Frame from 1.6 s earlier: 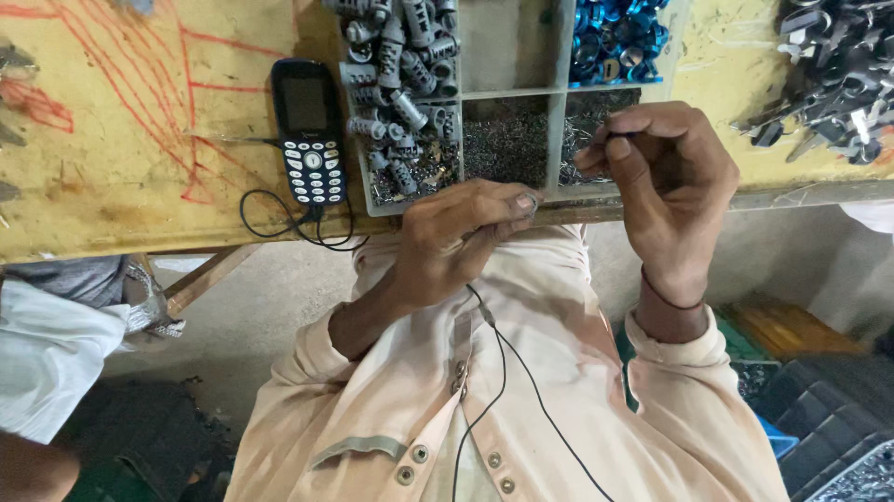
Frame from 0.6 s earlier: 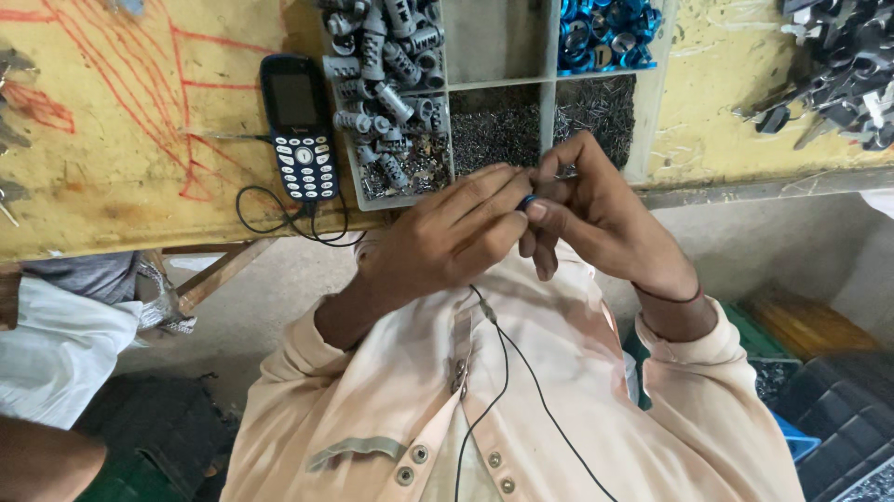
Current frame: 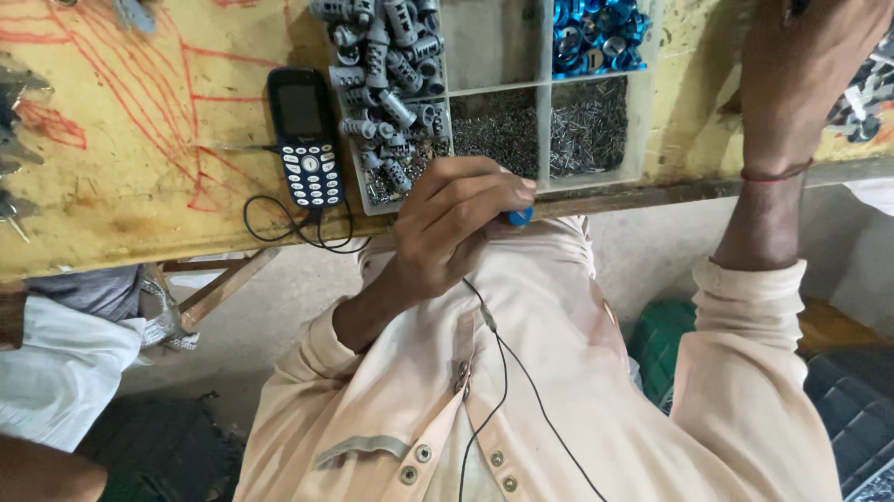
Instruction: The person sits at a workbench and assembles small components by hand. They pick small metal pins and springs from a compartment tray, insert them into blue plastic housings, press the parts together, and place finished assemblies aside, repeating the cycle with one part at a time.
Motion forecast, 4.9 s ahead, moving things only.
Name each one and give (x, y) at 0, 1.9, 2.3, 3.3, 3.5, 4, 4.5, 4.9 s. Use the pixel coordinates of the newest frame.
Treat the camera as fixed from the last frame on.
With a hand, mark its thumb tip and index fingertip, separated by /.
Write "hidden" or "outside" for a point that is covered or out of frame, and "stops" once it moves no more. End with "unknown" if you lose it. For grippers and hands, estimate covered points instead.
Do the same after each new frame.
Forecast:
blue lock cap: (520, 216) (517, 216) (521, 210) (653, 137) (662, 118) (687, 63) stops
black-headed keys on a ring: hidden hidden hidden (670, 164) (690, 97) stops
left hand: (515, 214)/(518, 194) (500, 217)/(507, 192) (509, 216)/(516, 190) (497, 239)/(491, 185) (418, 189)/(410, 181) (417, 193)/(409, 181) (440, 194)/(426, 191) (439, 181)/(430, 164)

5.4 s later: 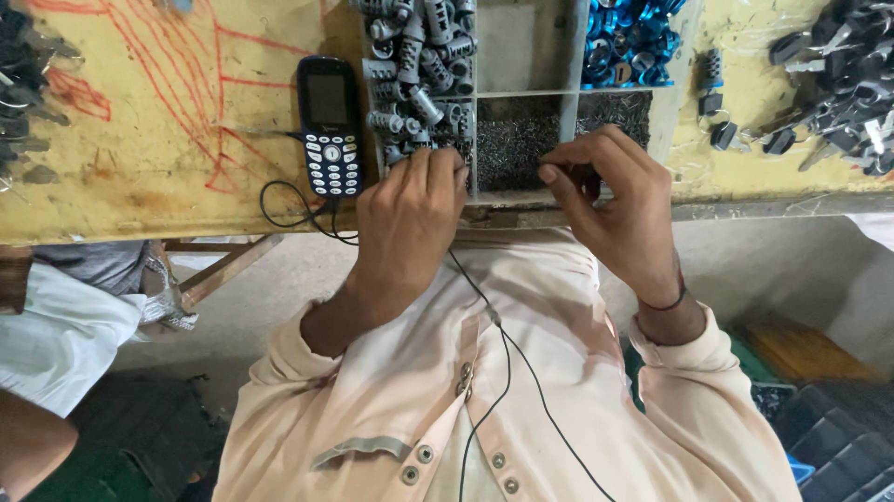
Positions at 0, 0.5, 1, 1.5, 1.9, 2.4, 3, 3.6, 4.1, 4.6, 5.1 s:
tiny metal lock piece: hidden (485, 188) (514, 208) hidden hidden hidden hidden hidden (538, 195) (550, 202) (551, 200)
left hand: (460, 173)/(449, 171) (476, 194)/(482, 157) (503, 209)/(508, 187) (502, 218)/(510, 188) (501, 224)/(518, 183) (519, 265)/(523, 261) (521, 220)/(522, 210) (525, 217)/(522, 210) (533, 205)/(532, 193) (534, 204)/(545, 193) (537, 207)/(544, 192)
right hand: (550, 172)/(555, 161) (530, 201)/(531, 188) (527, 206)/(534, 192) (525, 207)/(528, 194) (528, 211)/(539, 200) (543, 254)/(560, 214) (626, 144)/(637, 142) (602, 146)/(615, 141) (594, 180)/(602, 174) (558, 208)/(569, 198) (558, 200)/(574, 189)

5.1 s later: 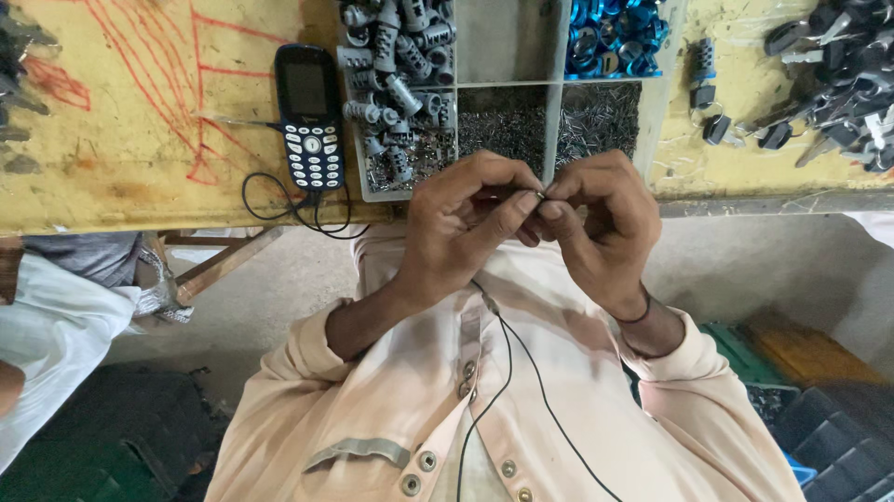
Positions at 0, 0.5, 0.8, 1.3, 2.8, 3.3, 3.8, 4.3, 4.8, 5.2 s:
grey lock cylinder: hidden hidden hidden hidden hidden (540, 137) (539, 192) (529, 202) (532, 219) (509, 192)
tiny metal lock piece: (541, 195) (522, 211) (516, 224) hidden (514, 184) (502, 182) (524, 196) (517, 198) hidden hidden
left hand: (525, 202)/(533, 186) (509, 215)/(519, 206) (502, 230)/(506, 220) (501, 235)/(509, 227) (503, 186)/(514, 179) (489, 186)/(500, 176) (520, 205)/(518, 205) (514, 212)/(507, 215) (516, 222)/(513, 221) (511, 209)/(501, 199)
right hand: (549, 195)/(565, 184) (533, 213)/(540, 197) (526, 225)/(524, 215) (516, 287)/(540, 233) (613, 161)/(610, 148) (531, 158)/(535, 127) (566, 185)/(534, 170) (559, 215)/(529, 183) (555, 233)/(538, 200) (546, 211)/(527, 183)

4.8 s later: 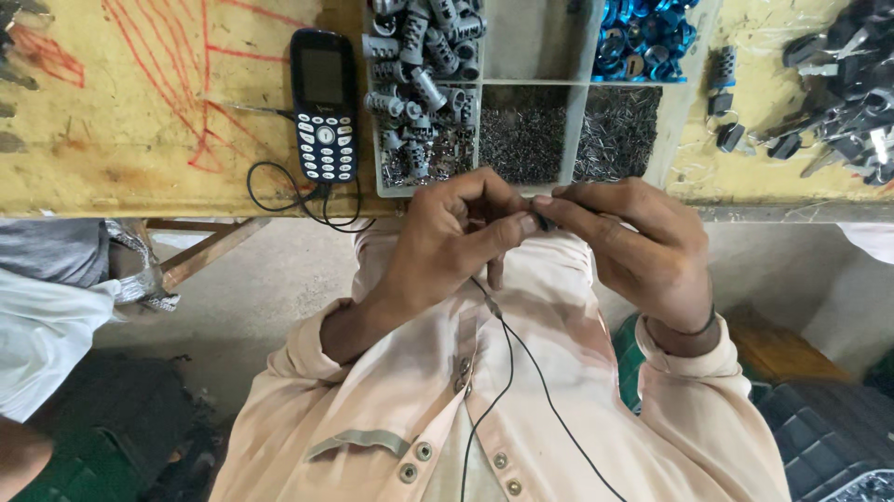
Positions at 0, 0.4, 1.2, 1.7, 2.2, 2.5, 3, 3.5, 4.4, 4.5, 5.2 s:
blue lock cap: (724, 82) (724, 82) (724, 82) (724, 82) (724, 82) (724, 82) (724, 82) (724, 82) (724, 82) (715, 91) (582, 164)
grey lock cylinder: (726, 63) (726, 63) (726, 63) (726, 63) (726, 63) (726, 63) (726, 63) (726, 63) (726, 63) (715, 73) (565, 147)
black-headed keys on a ring: (725, 121) (725, 121) (725, 121) (725, 121) (725, 121) (725, 121) (725, 121) (725, 121) (722, 119) (716, 127) (611, 190)
grey lock cylinder: (542, 219) (520, 190) (507, 180) (505, 204) hidden hidden hidden hidden hidden hidden hidden
blue lock cap: hidden hidden hidden hidden (648, 82) (617, 149) (556, 208) (537, 214) (532, 228) (535, 226) (542, 210)
left hand: (526, 221)/(521, 219) (522, 208)/(512, 197) (510, 194)/(503, 171) (524, 211)/(523, 193) (521, 209)/(519, 201) (517, 210)/(523, 198) (522, 223)/(518, 215) (524, 229)/(519, 228) (533, 237)/(546, 207) (530, 236)/(540, 206) (518, 211)/(541, 183)
right hand: (564, 233)/(550, 200) (555, 210)/(540, 182) unknown

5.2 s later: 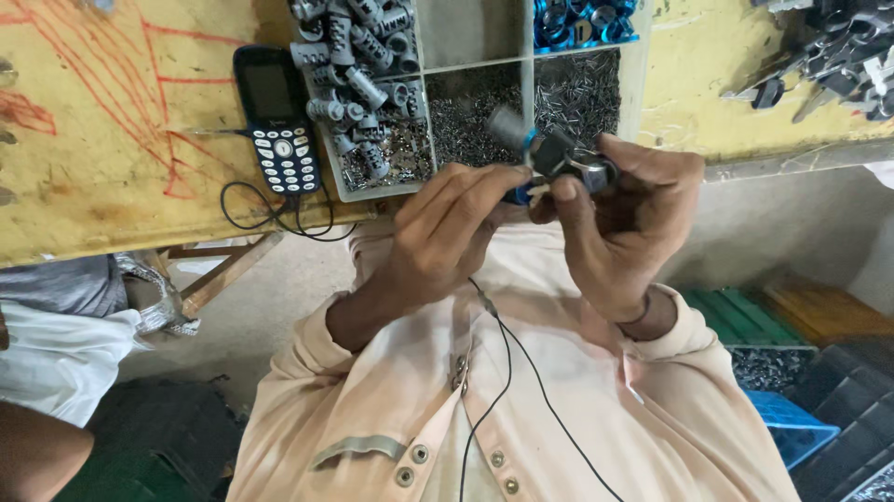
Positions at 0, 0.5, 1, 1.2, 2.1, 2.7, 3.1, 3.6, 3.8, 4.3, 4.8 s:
blue lock cap: (529, 141) (530, 163) (505, 121) (509, 129) (475, 120) (455, 114) (465, 149) hidden hidden hidden hidden
grey lock cylinder: (508, 125) (527, 149) (501, 106) (513, 116) (469, 104) (452, 98) (459, 135) hidden hidden hidden hidden
black-headed keys on a ring: (573, 163) (544, 198) (515, 162) (505, 174) (495, 156) (471, 158) (498, 193) hidden hidden hidden hidden
blue lock cap: (518, 194) (521, 216) (508, 202) (501, 213) (482, 187) (477, 183) (503, 208) hidden hidden hidden hidden
left hand: (498, 198)/(510, 166) (509, 222)/(510, 199) (499, 210)/(496, 183) (496, 223)/(499, 196) (485, 196)/(476, 162) (481, 196)/(471, 159) (490, 221)/(504, 189) (410, 174)/(402, 156) (419, 168)/(411, 149) (417, 181)/(409, 173) (464, 180)/(451, 169)
right hand: (575, 180)/(625, 155) (539, 207)/(570, 189) (493, 236)/(537, 156) (483, 235)/(518, 161) (542, 171)/(536, 154) (484, 212)/(506, 141) (533, 234)/(511, 147) (508, 128)/(517, 116) (494, 153)/(507, 140) (487, 137)/(500, 127) (497, 138)/(502, 134)

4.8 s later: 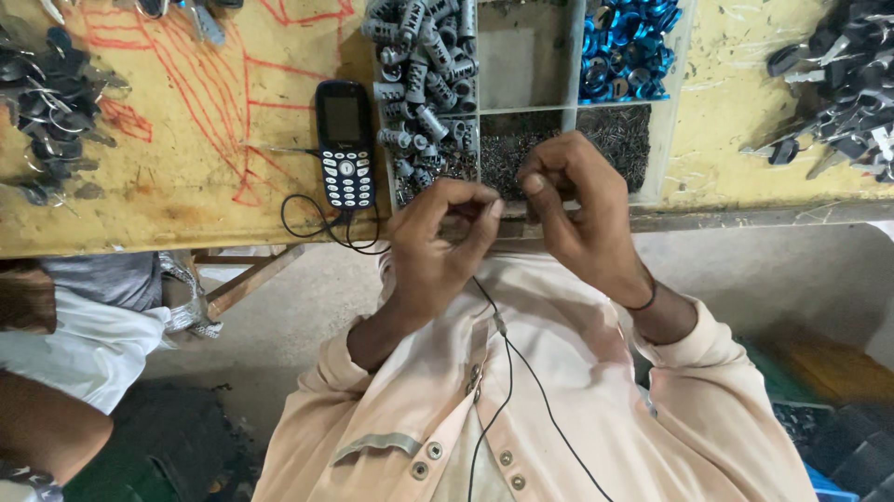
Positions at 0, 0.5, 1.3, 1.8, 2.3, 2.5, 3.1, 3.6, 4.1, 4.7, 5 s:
tiny metal lock piece: hidden hidden hidden (524, 234) (535, 207) (542, 205) (540, 218) (539, 211) stops
left hand: (497, 209)/(486, 199) (508, 199)/(509, 185) (509, 216)/(510, 201) (516, 238)/(518, 229) (527, 211)/(530, 205) (534, 210)/(538, 204) (527, 228)/(533, 219) (524, 213)/(530, 206) stops
right hand: (530, 174)/(535, 171) (531, 183)/(540, 181) (523, 202)/(539, 192) (537, 226)/(543, 187) (624, 166)/(627, 152) (585, 200)/(598, 189) (546, 219)/(554, 204) (549, 214)/(555, 205) (547, 216)/(553, 211) stops

